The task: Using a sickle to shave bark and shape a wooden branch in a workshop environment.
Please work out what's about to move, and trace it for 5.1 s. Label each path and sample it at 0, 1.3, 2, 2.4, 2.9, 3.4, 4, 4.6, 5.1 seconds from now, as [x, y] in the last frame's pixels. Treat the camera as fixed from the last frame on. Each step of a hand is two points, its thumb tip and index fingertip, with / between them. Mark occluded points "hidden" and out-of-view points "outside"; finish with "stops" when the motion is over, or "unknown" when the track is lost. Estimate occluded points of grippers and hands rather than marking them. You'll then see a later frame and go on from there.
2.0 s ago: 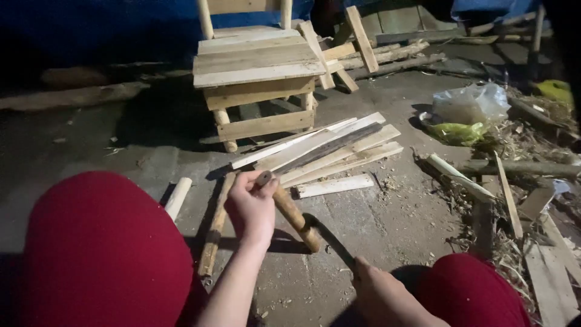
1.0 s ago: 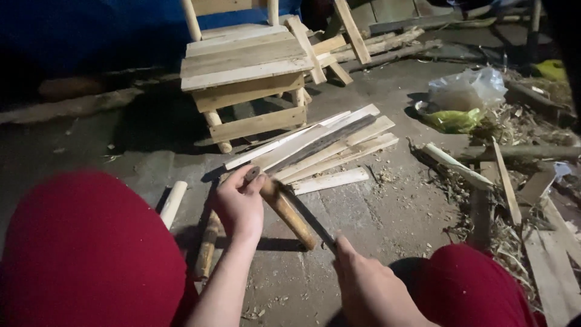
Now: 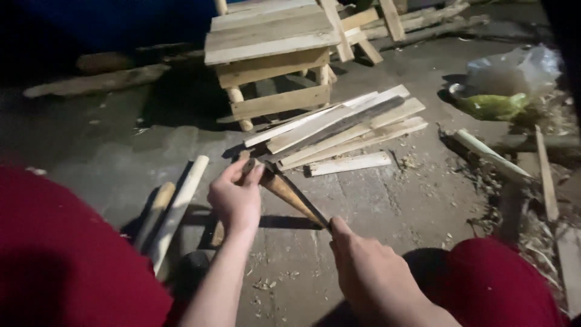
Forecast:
short wooden branch: [283, 192] [292, 194] [293, 188] [292, 197] [291, 199] [293, 201] [298, 190] [301, 187] [291, 183]
sickle with curved dark blade: [319, 217] [345, 238] [367, 226] [366, 230] [362, 232] [360, 235] [348, 218] [350, 222] [330, 211]
left hand: [259, 173]/[248, 164] [268, 161]/[263, 150] [264, 162]/[264, 153] [275, 181]/[272, 175] [276, 191]/[272, 184] [284, 197]/[276, 189] [289, 170]/[275, 158] [289, 162]/[278, 160] [272, 157]/[259, 156]
right hand: [338, 252]/[338, 242] [355, 263]/[359, 263] [372, 241]/[365, 263] [373, 242]/[368, 250] [376, 245]/[362, 229] [373, 250]/[358, 242] [359, 250]/[362, 248] [367, 255]/[372, 236] [342, 246]/[348, 239]

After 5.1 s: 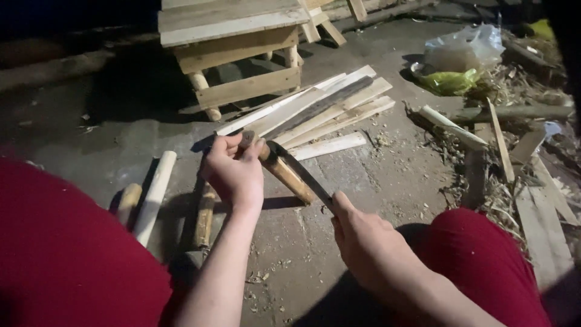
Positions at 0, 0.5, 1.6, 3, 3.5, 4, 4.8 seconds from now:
sickle with curved dark blade: [322, 195] [340, 211] [316, 196] [330, 207] [321, 197] [322, 192] [352, 211]
left hand: [259, 144]/[244, 144] [256, 146]/[243, 147] [241, 149]/[229, 158] [242, 152]/[236, 146] [239, 154]/[233, 152] [246, 147]/[234, 146] [255, 148]/[243, 145]
right hand: [336, 228]/[341, 221] [350, 229]/[348, 222] [330, 211]/[329, 208] [346, 232]/[352, 227] [334, 215]/[336, 207] [342, 213]/[336, 209] [374, 226]/[365, 216]

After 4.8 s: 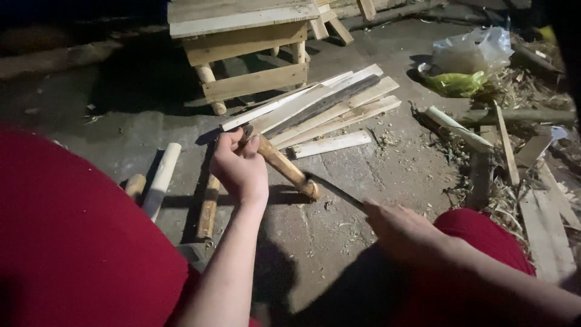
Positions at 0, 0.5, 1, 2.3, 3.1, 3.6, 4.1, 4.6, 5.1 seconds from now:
short wooden branch: [280, 163] [282, 165] [280, 166] [286, 166] [287, 169] [285, 168] [285, 169] [294, 168] [293, 171]
sickle with curved dark blade: [353, 202] [339, 189] [337, 188] [344, 185] [350, 196] [347, 187] [351, 197] [345, 180] [347, 194]
left hand: [256, 135]/[244, 133] [255, 137]/[240, 136] [250, 139]/[232, 139] [257, 137]/[258, 129] [264, 138]/[251, 130] [262, 137]/[250, 130] [258, 143]/[253, 132] [276, 135]/[271, 125] [274, 138]/[266, 132]
right hand: [376, 216]/[367, 206] [358, 209]/[348, 203] [365, 209]/[351, 197] [357, 219]/[360, 206] [367, 215]/[358, 201] [367, 206]/[358, 195] [368, 214]/[368, 212] [355, 205]/[361, 206] [357, 214]/[359, 210]

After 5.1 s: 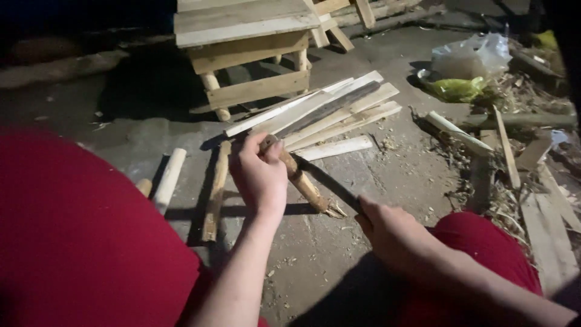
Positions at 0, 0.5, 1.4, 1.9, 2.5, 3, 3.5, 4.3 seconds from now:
sickle with curved dark blade: [350, 199] [352, 196] [353, 185] [356, 189] [345, 187] [349, 178] [350, 191] [357, 195]
right hand: [360, 218]/[362, 214] [367, 219]/[365, 217] [366, 215]/[367, 207] [365, 216]/[363, 201] [357, 208]/[355, 200] [363, 207]/[357, 189] [360, 211]/[355, 197] [366, 217]/[367, 215]

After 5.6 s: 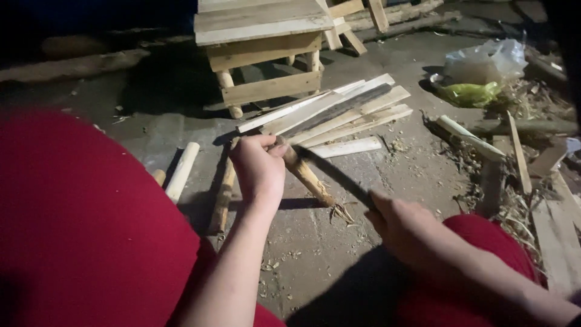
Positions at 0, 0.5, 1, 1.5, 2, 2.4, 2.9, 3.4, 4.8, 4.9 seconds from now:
sickle with curved dark blade: [360, 193] [356, 188] [359, 177] [360, 198] [363, 195] [362, 193] [370, 178] [399, 166] [367, 211] [376, 205]
left hand: [284, 147]/[274, 140] [283, 147]/[275, 142] [288, 143]/[276, 140] [283, 143]/[271, 140] [284, 142]/[272, 140] [284, 141]/[275, 141] [284, 145]/[268, 142] [286, 148]/[283, 134] [300, 142]/[292, 136] [305, 141]/[293, 133]
right hand: [374, 216]/[372, 210] [368, 210]/[364, 203] [369, 205]/[367, 204] [372, 213]/[373, 212] [377, 213]/[375, 208] [376, 216]/[372, 209] [381, 201]/[379, 196] [409, 202]/[421, 202] [383, 238]/[395, 239] [380, 229]/[380, 238]

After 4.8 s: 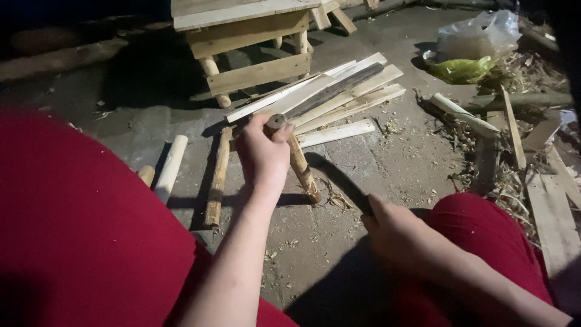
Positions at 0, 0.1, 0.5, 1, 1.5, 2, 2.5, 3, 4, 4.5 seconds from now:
short wooden branch: [297, 161] [298, 160] [288, 147] [287, 118] [282, 149] hidden hidden hidden [296, 165] [294, 161]
sickle with curved dark blade: [359, 197] [367, 190] [397, 203] [395, 208] [397, 201] [415, 193] [423, 181] [405, 207] [400, 200] [361, 197]
left hand: [286, 129]/[279, 122] [292, 127]/[279, 119] [258, 99]/[252, 96] [196, 83]/[197, 100] [248, 112]/[238, 122] [297, 111]/[292, 105] [321, 113]/[321, 113] [317, 109]/[311, 110] [288, 126]/[283, 132] [287, 127]/[273, 132]
right hand: [374, 223]/[386, 224] [371, 215]/[372, 223] [397, 217]/[398, 233] [396, 218]/[397, 232] [404, 211]/[407, 231] [432, 203]/[429, 218] [425, 197]/[425, 207] [410, 225]/[409, 240] [415, 115]/[408, 73] [376, 236]/[385, 227]

